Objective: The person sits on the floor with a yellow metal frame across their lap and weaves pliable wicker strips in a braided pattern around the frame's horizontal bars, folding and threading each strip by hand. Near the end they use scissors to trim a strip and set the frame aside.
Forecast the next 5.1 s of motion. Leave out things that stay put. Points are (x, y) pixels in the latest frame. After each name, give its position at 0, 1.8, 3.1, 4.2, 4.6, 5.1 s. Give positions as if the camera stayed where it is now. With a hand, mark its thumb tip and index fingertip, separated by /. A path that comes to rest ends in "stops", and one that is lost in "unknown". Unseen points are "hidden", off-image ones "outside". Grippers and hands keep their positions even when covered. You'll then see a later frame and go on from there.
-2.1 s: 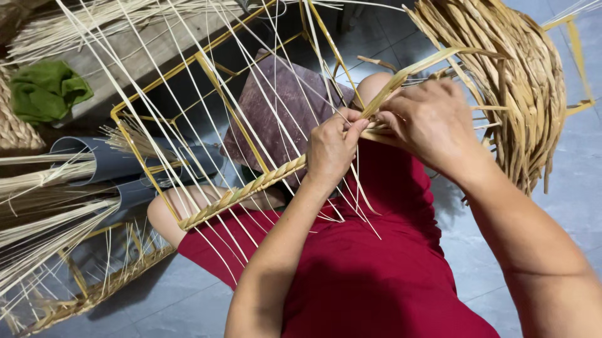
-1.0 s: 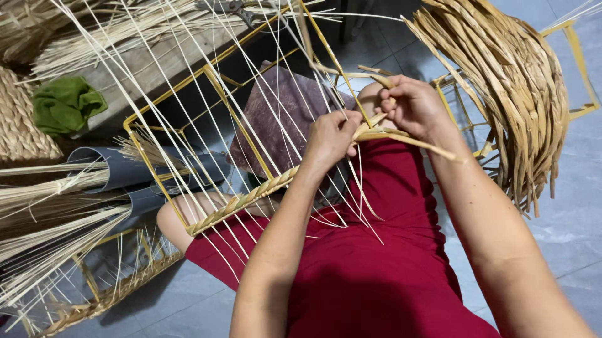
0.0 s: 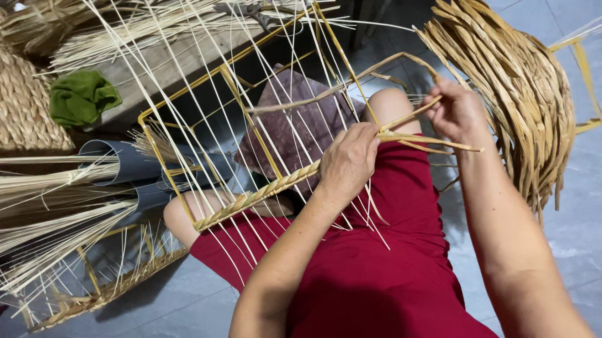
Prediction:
long tan wicker strip: (362, 75) (410, 45) (290, 65) (290, 72) stops
left hand: (378, 141)/(377, 128) (396, 112)/(390, 113) (371, 120)/(371, 114) (361, 112)/(363, 104) (362, 108)/(361, 98) (361, 108)/(362, 97)
right hand: (442, 78)/(440, 82) outside (393, 124)/(393, 110) (393, 131)/(378, 120) (378, 136)/(372, 129) (378, 135)/(369, 126)

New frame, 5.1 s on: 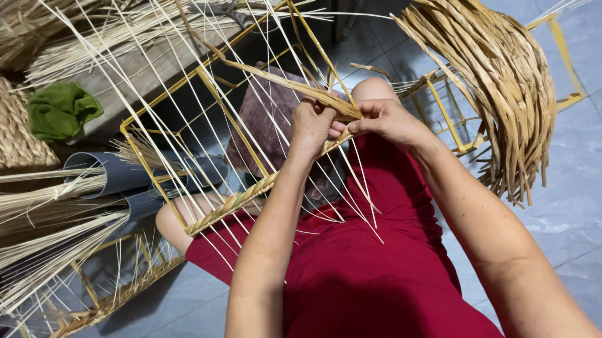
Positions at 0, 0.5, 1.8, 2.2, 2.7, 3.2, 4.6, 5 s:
long tan wicker strip: (268, 77) (267, 65) (269, 62) (249, 118) (265, 88) (255, 90) (234, 126) (223, 156)
left hand: (334, 105)/(335, 95) (343, 108)/(323, 108) (347, 108)/(345, 114) (346, 120)/(344, 122) (346, 122)/(337, 126) (340, 187)/(351, 144) (319, 143)/(307, 136) (287, 183)/(285, 174)
right hand: (353, 128)/(344, 121) (352, 126)/(345, 112) (352, 125)/(353, 98) (362, 125)/(354, 107) (352, 121)/(350, 108) (345, 119)/(346, 109) (340, 112)/(345, 107) (341, 109)/(348, 106)

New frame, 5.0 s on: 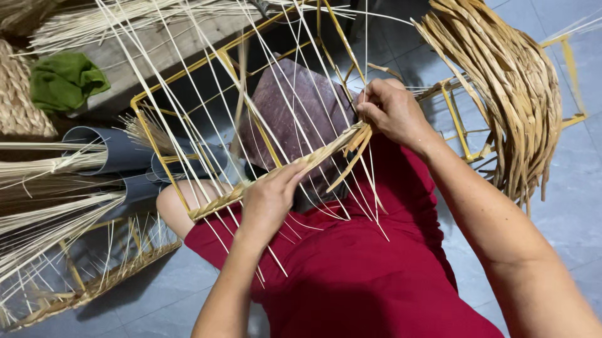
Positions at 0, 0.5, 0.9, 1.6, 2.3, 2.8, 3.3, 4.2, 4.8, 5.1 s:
yellow metal frame with white spokes: (256, 111) (252, 112) (248, 111) (245, 114) (240, 111) (227, 114) (225, 117) (240, 113) (236, 116) (233, 117)
long tan wicker strip: (240, 141) (258, 201) (213, 214) (213, 214) (213, 214) (213, 214) (213, 214) (209, 214) (229, 240) (226, 235)
left hand: (302, 175)/(300, 166) (193, 235)/(185, 223) (298, 141)/(296, 138) (253, 159)/(247, 149) (188, 195)/(184, 196) (187, 195)/(181, 194) (205, 190)/(194, 176) (266, 206)/(256, 194) (283, 215)/(278, 212) (263, 211)/(247, 202)
right hand: (361, 106)/(369, 103) (367, 86)/(364, 81) (306, 133)/(312, 127) (308, 122)/(305, 117) (247, 164)/(249, 155) (242, 173)/(236, 165) (236, 176)/(226, 162) (245, 150)/(253, 141) (186, 71)/(184, 72) (204, 107)/(220, 110)

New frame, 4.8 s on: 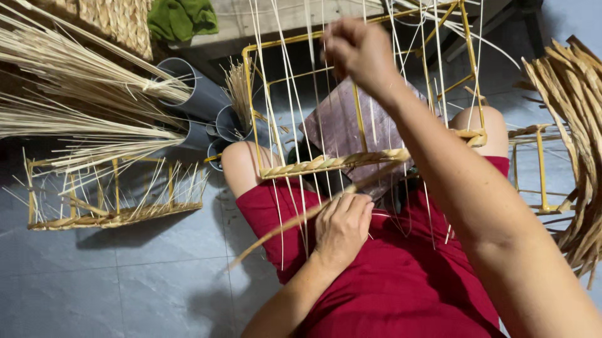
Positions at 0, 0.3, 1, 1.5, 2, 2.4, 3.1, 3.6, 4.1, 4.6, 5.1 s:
yellow metal frame with white spokes: (359, 96) (357, 96) (364, 98) (364, 98) (390, 93) (368, 94) (361, 96) (365, 95) (367, 95) (372, 96) (390, 94)
long tan wicker strip: (315, 210) (315, 204) (335, 194) (344, 196) (363, 193) (379, 180) (385, 182) (366, 196) (369, 194) (370, 190) (412, 179)
left hand: (368, 205)/(365, 200) (349, 194)/(337, 181) (361, 189)/(353, 178) (352, 193)/(346, 191) (460, 169)/(455, 137) (447, 135)/(450, 132) (443, 134)/(446, 129) (449, 142)/(446, 129) (422, 149)/(425, 145) (440, 176)/(446, 141) (415, 169)/(417, 146)
right hand: (331, 39)/(327, 40) (333, 78)/(341, 87) (381, 119)/(396, 122) (404, 48)/(401, 38) (494, 114)/(485, 108) (471, 138)/(464, 121) (459, 131)/(461, 128) (446, 138)/(442, 138) (450, 136)/(456, 133) (496, 125)/(494, 110) (595, 162)/outside

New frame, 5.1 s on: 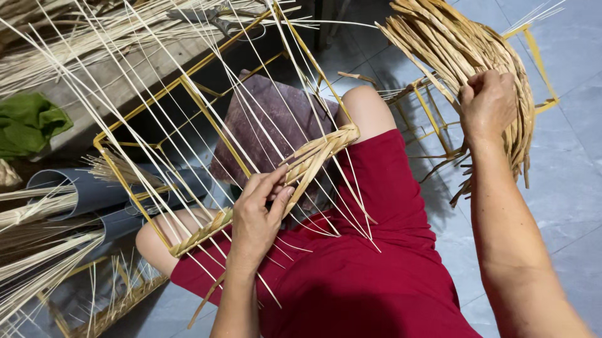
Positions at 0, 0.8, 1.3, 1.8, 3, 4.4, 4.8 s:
yellow metal frame with white spokes: (226, 136) (223, 137) (212, 143) (215, 143) (220, 138) stops
long tan wicker strip: (287, 207) (253, 249) (252, 244) (252, 244) (289, 218) (220, 149) (195, 144)
long tan wicker strip: hidden (429, 107) (285, 204) hidden (240, 221) (215, 244) (217, 242)
left hand: (292, 190)/(285, 166) (305, 169)/(308, 149) (158, 191)/(180, 186) (66, 238)/(36, 222) (323, 146)/(318, 142) (297, 139)/(303, 132) (255, 108)/(286, 115)
right hand: (468, 90)/(474, 86) (468, 130)/(463, 122) (387, 179)/(378, 173) (353, 127)/(347, 120) (337, 139)/(337, 134) (312, 138)/(313, 130) (312, 132)/(314, 131)

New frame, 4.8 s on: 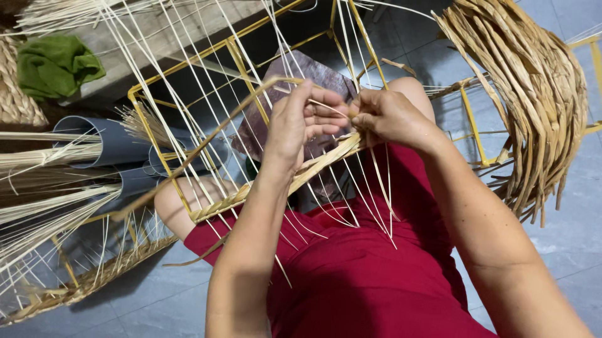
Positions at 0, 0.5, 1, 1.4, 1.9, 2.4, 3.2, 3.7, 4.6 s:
yellow metal frame with white spokes: (262, 103) (263, 104) (264, 105) (262, 106) (265, 108) (266, 108) (270, 112) (270, 113) (262, 107)
long tan wicker strip: (235, 111) (292, 107) (236, 145) (253, 127) (223, 220) (244, 216) (256, 207) (260, 186) (277, 203)
long tan wicker strip: (246, 211) (246, 211) (246, 211) (246, 211) (246, 211) (267, 217) (265, 216) (244, 177) (272, 55)
left hand: (304, 82)/(332, 95) (308, 113)/(288, 64) (314, 159)/(302, 157) (299, 172)/(294, 170) (302, 175)/(294, 155) (318, 166)/(314, 157) (339, 169)/(331, 153) (332, 149)/(325, 138) (314, 98)/(320, 106)
right hand: (353, 118)/(355, 117) (351, 124)/(348, 121) (347, 123)/(352, 121) (349, 120)/(354, 121) (352, 122)/(350, 117) (487, 104)/(500, 85) (375, 132)/(366, 121) (337, 144)/(335, 135) (341, 125)/(342, 122)

